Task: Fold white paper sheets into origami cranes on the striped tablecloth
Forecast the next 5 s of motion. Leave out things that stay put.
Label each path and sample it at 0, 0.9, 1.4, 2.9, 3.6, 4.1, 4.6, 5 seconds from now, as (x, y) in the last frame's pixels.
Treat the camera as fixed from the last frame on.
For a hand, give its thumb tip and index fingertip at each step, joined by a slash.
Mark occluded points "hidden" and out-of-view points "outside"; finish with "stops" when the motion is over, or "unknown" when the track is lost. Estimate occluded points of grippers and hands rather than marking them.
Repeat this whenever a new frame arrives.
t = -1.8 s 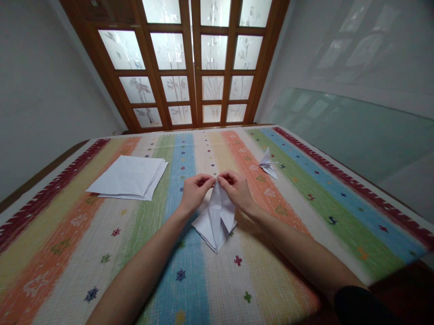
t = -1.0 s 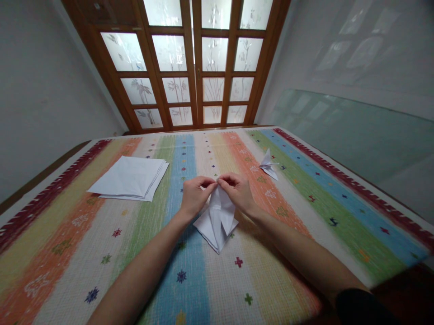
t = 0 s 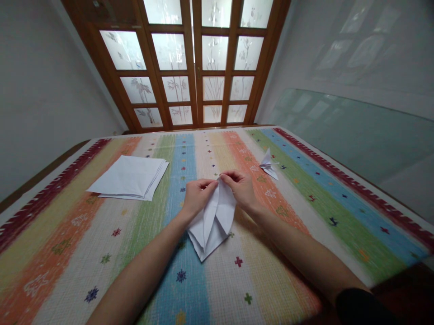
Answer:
partly folded white paper crane: (213, 221) (210, 220) (209, 220) (211, 205) (209, 203) (206, 202) (212, 199) (213, 198)
left hand: (216, 183)/(219, 185) (214, 184)/(217, 186) (216, 185)/(218, 188) (210, 177)/(210, 177) (205, 214)/(207, 217) (207, 213)/(203, 218) (209, 216)/(204, 216) (208, 212)/(205, 214)
right hand: (220, 176)/(220, 177) (220, 177)/(218, 178) (216, 180)/(215, 181) (229, 200)/(218, 205) (217, 213)/(223, 220) (210, 210)/(218, 218) (229, 196)/(234, 183) (224, 198)/(227, 179)

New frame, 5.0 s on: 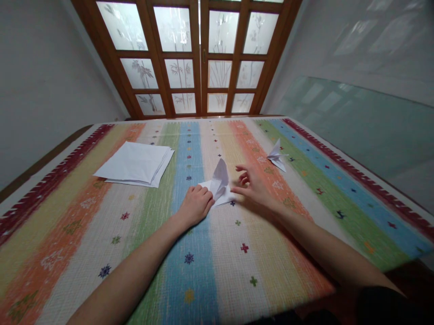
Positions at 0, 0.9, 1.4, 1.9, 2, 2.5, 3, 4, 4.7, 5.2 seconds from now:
partly folded white paper crane: (219, 188) (214, 189) (215, 192) (219, 196) (219, 198) (216, 203) (221, 199) (216, 202) (219, 204) (220, 202)
left hand: (213, 201)/(210, 202) (215, 193)/(213, 176) (216, 174)/(215, 170) (214, 175)/(215, 175) (214, 175)/(215, 176) (214, 175)/(216, 180) (220, 182)/(216, 172) (216, 178)/(217, 178) (217, 180)/(219, 178) (216, 174)/(212, 178)
right hand: (230, 187)/(234, 169) (218, 187)/(216, 177) (218, 179)/(214, 176) (221, 180)/(219, 174) (222, 180)/(219, 174) (221, 183)/(219, 176) (221, 178)/(222, 175) (225, 176)/(224, 178) (219, 179)/(219, 179) (220, 180)/(222, 175)

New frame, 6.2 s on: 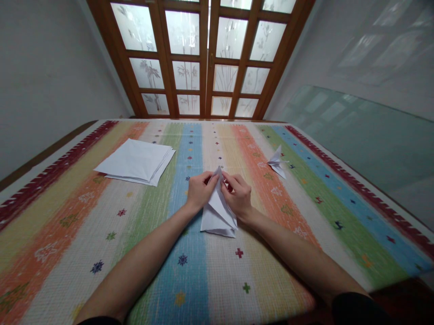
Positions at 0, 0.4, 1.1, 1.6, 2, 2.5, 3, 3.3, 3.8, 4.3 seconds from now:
partly folded white paper crane: (218, 209) (218, 207) (210, 218) (209, 218) (209, 217) (208, 219) (209, 227) stops

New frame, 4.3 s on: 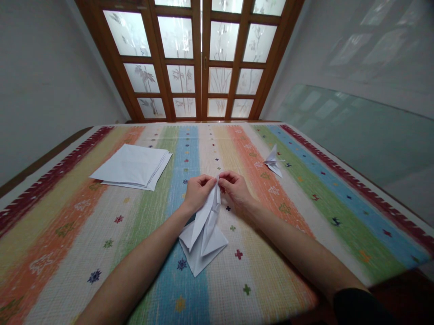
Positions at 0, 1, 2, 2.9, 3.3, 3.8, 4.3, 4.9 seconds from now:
partly folded white paper crane: (205, 231) (206, 232) (207, 234) (208, 234) (212, 235) (213, 236) (207, 233) (212, 228)

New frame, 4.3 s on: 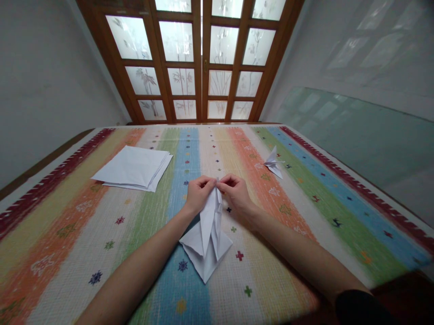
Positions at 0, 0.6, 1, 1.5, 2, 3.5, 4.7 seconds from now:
left hand: (216, 180)/(217, 186) (215, 180)/(216, 183) (215, 180)/(218, 186) (214, 180)/(217, 184) (216, 182)/(217, 186) (216, 184)/(216, 187) (221, 188)/(217, 190)

